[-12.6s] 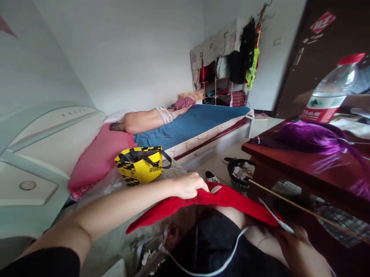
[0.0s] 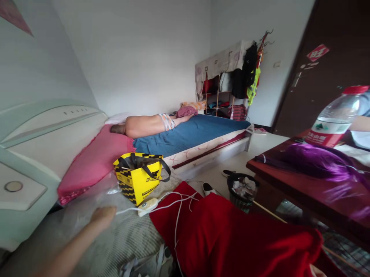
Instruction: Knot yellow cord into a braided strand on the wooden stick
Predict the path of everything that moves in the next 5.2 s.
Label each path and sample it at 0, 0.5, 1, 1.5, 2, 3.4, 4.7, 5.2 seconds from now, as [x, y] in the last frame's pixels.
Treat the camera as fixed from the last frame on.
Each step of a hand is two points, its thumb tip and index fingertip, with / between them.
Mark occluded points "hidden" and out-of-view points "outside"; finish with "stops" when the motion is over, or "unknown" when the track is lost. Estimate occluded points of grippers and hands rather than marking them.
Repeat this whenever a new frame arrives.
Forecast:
red fabric heating pad: hidden [229, 230] [216, 227] stops
white power cable with controller: [165, 205] [179, 206] [179, 206] [188, 214] [184, 211] [183, 245] stops
left hand: [119, 209]/[122, 214] outside outside/[266, 266] outside outside unknown

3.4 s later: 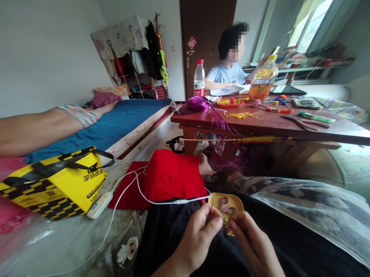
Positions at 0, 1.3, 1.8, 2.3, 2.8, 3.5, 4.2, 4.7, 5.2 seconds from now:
left hand: [223, 218]/[222, 222] [221, 216]/[220, 231] [225, 221]/[225, 228] [220, 216]/[221, 224] [222, 216]/[221, 227] [225, 217]/[220, 230] [225, 218]/[220, 231] [220, 215]/[219, 227] [219, 216]/[219, 228]
right hand: [229, 222]/[228, 227] [226, 234]/[224, 232] [226, 232]/[225, 231] [233, 231]/[229, 229] [231, 227]/[226, 228] [229, 229]/[225, 230] [227, 229]/[223, 230] stops

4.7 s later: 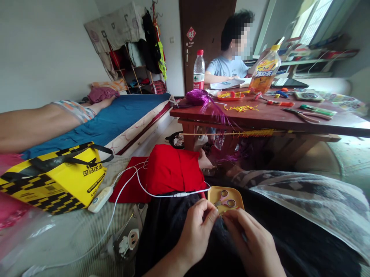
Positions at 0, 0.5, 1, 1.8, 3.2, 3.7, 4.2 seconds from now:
short yellow cord piece: [220, 212] [220, 213] [217, 211] [217, 209] [221, 216] [225, 222] [226, 224]
left hand: [219, 207]/[218, 219] [218, 208]/[218, 219] [217, 207]/[217, 221] [215, 205]/[214, 221] [216, 210]/[219, 215] [223, 218]/[223, 225] [227, 225]/[225, 229]
right hand: [227, 220]/[224, 221] [226, 218]/[222, 219] [222, 218]/[219, 219] [222, 219]/[219, 219] [229, 223]/[226, 222] [231, 229]/[229, 228] unknown

